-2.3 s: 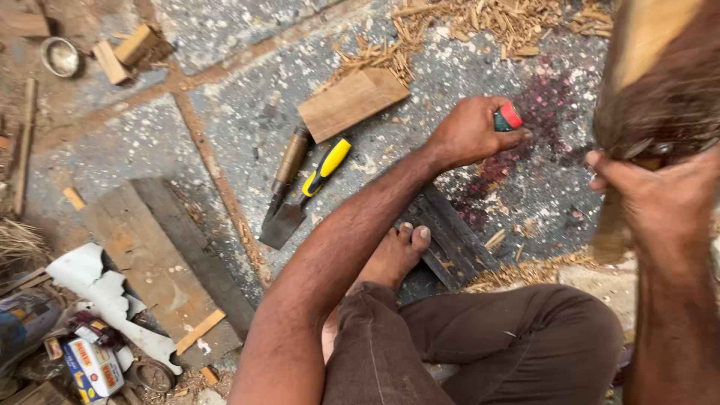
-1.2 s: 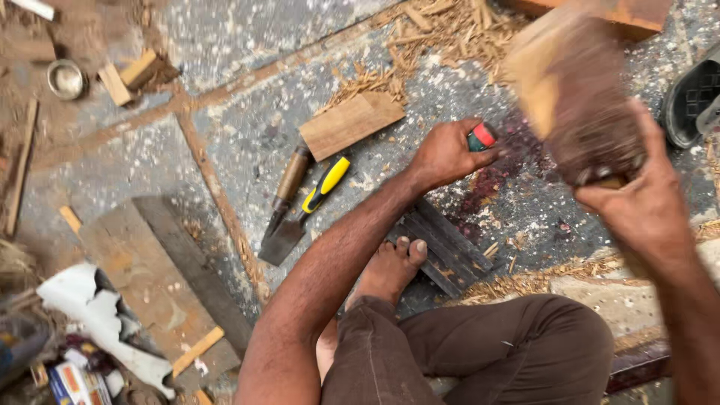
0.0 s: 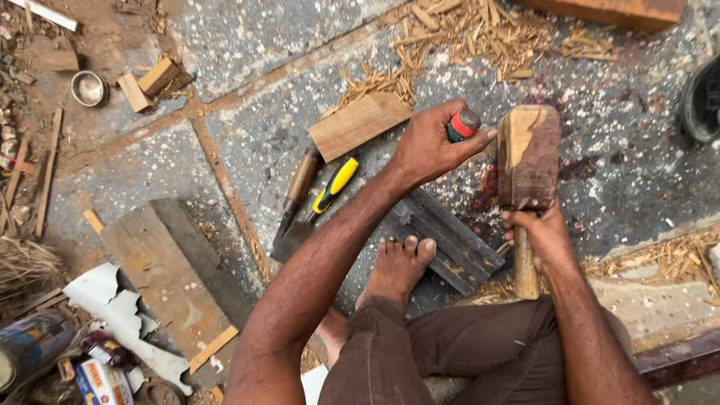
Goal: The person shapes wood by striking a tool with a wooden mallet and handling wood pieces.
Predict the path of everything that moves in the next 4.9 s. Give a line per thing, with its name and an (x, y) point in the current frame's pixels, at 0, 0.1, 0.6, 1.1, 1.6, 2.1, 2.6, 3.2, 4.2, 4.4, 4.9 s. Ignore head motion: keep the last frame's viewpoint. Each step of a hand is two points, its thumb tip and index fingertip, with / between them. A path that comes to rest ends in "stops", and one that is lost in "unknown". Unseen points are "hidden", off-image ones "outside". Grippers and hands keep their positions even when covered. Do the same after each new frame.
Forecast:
wooden mallet: (529, 174) (531, 170) (559, 151) (549, 94) (570, 85) (558, 85) (544, 171) (516, 197) (487, 207) (486, 210) (492, 204)
red and green handled chisel: (460, 127) (465, 120) (485, 117) (470, 124) (457, 125) (452, 117) (388, 157) (362, 192) (443, 163) (411, 154) (410, 142)
dark grooved wood block: (447, 240) (447, 240) (447, 240) (447, 240) (447, 240) (447, 240) (447, 240) (434, 228) (450, 241) (444, 237) (444, 237)
left hand: (492, 133)/(466, 133) (494, 131)/(472, 131) (504, 126)/(491, 122) (489, 139)/(472, 132) (480, 135)/(463, 127) (468, 133)/(455, 120) (405, 162)/(382, 148) (386, 201)/(369, 183) (481, 155)/(463, 159) (449, 139)/(433, 152) (428, 97)/(419, 109)
right hand: (508, 214)/(530, 188) (508, 214)/(529, 190) (531, 207)/(562, 176) (575, 174)/(629, 84) (551, 169)/(625, 79) (533, 174)/(596, 84) (521, 222)/(547, 188) (500, 235)/(531, 206) (474, 248)/(499, 216) (475, 249)/(506, 216) (485, 251)/(515, 213)

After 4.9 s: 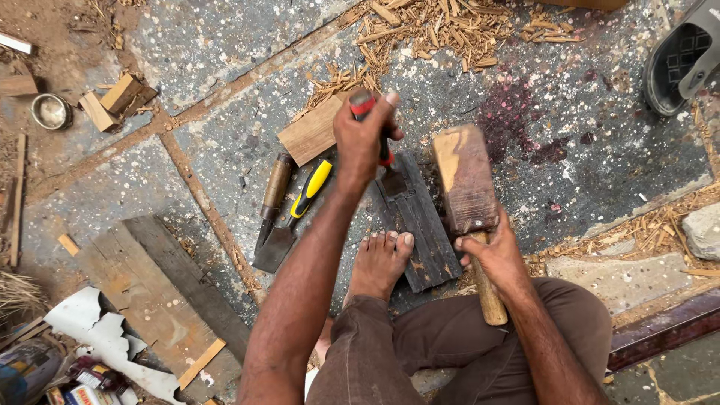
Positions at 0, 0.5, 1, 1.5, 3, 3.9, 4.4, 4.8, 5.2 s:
wooden mallet: (467, 195) (621, 14) outside outside (420, 102) (495, 182) (501, 179) outside (496, 264)
red and green handled chisel: (377, 141) (385, 141) (388, 144) (394, 145) (409, 190) (408, 183) (411, 197) (441, 227) (431, 221)
left hand: (390, 95)/(383, 107) (403, 88)/(395, 102) (406, 92)/(395, 107) (413, 94)/(403, 112) (424, 129)/(418, 135) (437, 173)/(423, 186) (447, 190)/(435, 201) (472, 224)/(454, 225) (447, 243)/(444, 229)
right hand: (463, 242)/(490, 202) (563, 75)/(583, 58) (488, 56)/outside (501, 23)/outside (513, 148)/(469, 62) (478, 225)/(496, 205) (481, 222)/(504, 197) (559, 285)/(580, 272) (516, 330)/(579, 274)

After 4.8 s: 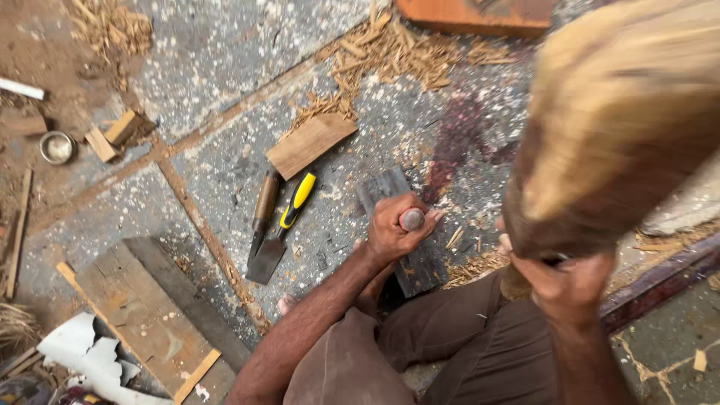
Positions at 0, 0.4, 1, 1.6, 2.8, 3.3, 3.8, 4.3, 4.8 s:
wooden mallet: (613, 141) (462, 247) (502, 264) (679, 233) (522, 257) (529, 255) (464, 273) (547, 290) (519, 291)
red and green handled chisel: (411, 220) (401, 215) (388, 207) (413, 247) (377, 207) (404, 218) (391, 211) (376, 203) (402, 214)
left hand: (436, 215)/(422, 218) (419, 236)/(415, 224) (419, 195)/(405, 209) (442, 243)/(429, 242) (410, 199)/(397, 209) (434, 215)/(418, 222) (451, 270)/(451, 255) (404, 188)/(395, 202) (431, 213)/(418, 222)
right hand: (508, 246)/(521, 230) (490, 307)/(528, 242) (486, 310)/(502, 288) (548, 322)/(574, 300) (503, 307)/(519, 288) (505, 309)/(526, 277) (508, 323)/(548, 276) (524, 363)/(569, 312) (507, 350)/(534, 308)

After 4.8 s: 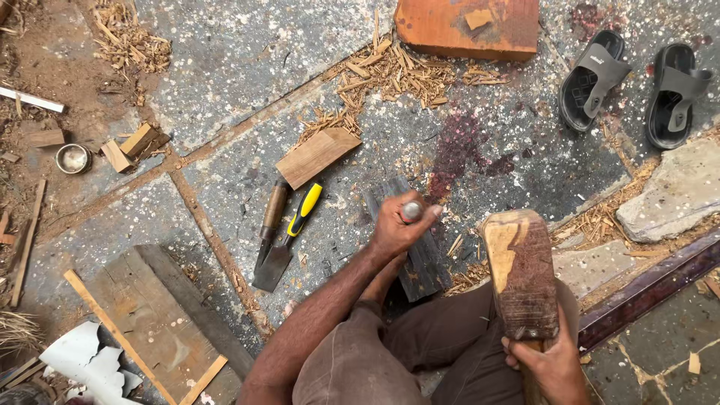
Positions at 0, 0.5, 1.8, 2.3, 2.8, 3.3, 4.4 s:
wooden mallet: (521, 287) (649, 319) (578, 102) (415, 92) (453, 169) (450, 193) (450, 193)
red and green handled chisel: (411, 213) (439, 259) (387, 172) (385, 175) (365, 150) (377, 162) (369, 182)
left hand: (438, 211)/(425, 220) (463, 256)/(436, 256) (404, 132)/(397, 148) (398, 142)/(394, 156) (387, 140)/(379, 155) (402, 154)/(385, 169) (386, 186)/(364, 177)
right hand: (512, 343)/(535, 303) (512, 330)/(533, 271) (523, 189)/(549, 146) (461, 135)/(445, 57) (449, 209)/(467, 169) (441, 223)/(456, 203) (445, 225)/(468, 200)

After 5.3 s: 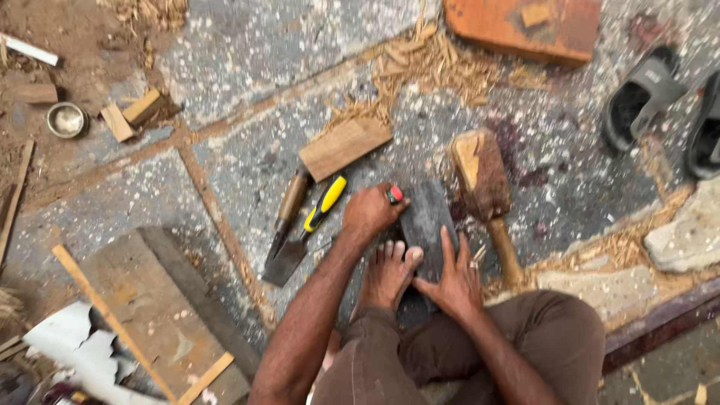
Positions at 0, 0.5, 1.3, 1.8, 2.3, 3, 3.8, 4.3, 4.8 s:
red and green handled chisel: (393, 196) (376, 191) (369, 206) (369, 205) (371, 207) (362, 208) (316, 211) (323, 211) (331, 223)
dark grooved wood block: (428, 236) (424, 230) (421, 216) (428, 227) (434, 200) (562, 155) stops
orange wood block: (522, 25) (522, 25) (522, 25) (522, 25) (522, 25) (522, 25) outside (523, 3) (517, 126)
small square wood chip: (536, 15) (536, 15) (536, 15) (536, 15) (536, 15) (536, 15) outside outside hidden
left hand: (408, 200)/(389, 189) (398, 196)/(377, 184) (404, 213)/(374, 190) (391, 208)/(368, 200) (391, 209)/(369, 212) (386, 207)/(363, 212) (338, 207)/(318, 215) (345, 206)/(330, 200) (351, 219)/(339, 215)
right hand: (414, 281)/(446, 226) (423, 276)/(457, 210) (420, 259)/(457, 194) (430, 261)/(457, 199) (425, 240)/(461, 194) (530, 178)/(609, 147) (543, 46)/outside (527, 59)/(548, 0) (556, 166)/(517, 157)

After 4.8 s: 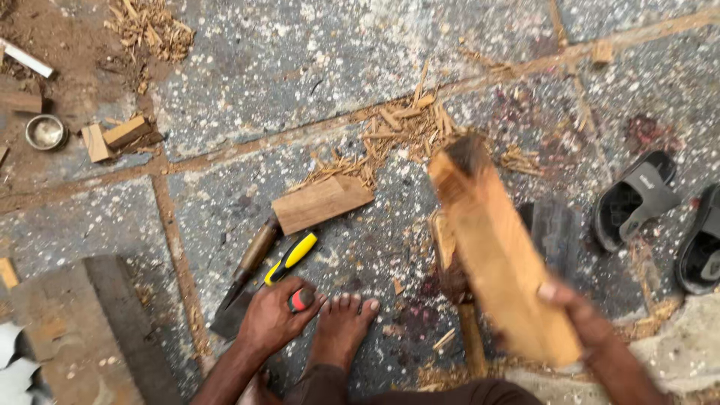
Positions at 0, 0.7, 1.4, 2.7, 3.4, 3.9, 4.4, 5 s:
wooden mallet: (452, 276) (452, 276) (452, 276) (452, 276) (452, 276) (452, 276) (455, 250) (452, 254)
red and green handled chisel: (298, 301) (291, 314) (306, 307) (288, 305) (297, 304) (286, 310) (262, 321) hidden
orange wood block: (502, 250) (402, 285) (373, 292) (388, 269) (368, 285) (365, 302) stops
wooden-handled chisel: (252, 261) (252, 261) (252, 261) (252, 261) (252, 261) (252, 261) (242, 235) (351, 230)
left hand: (320, 300)/(309, 293) (315, 315)/(303, 307) (323, 313)/(307, 311) (302, 310)/(286, 309) (313, 306)/(299, 303) (303, 312)/(282, 303) (258, 249)/(234, 228) (380, 234)/(373, 226)
right hand: (541, 288)/(503, 261) (419, 327)/(441, 294) (399, 333)/(419, 291) (375, 335)/(410, 280) (365, 347)/(390, 294) (427, 323)/(438, 292) (449, 300)/(487, 266) (443, 291)/(456, 271)

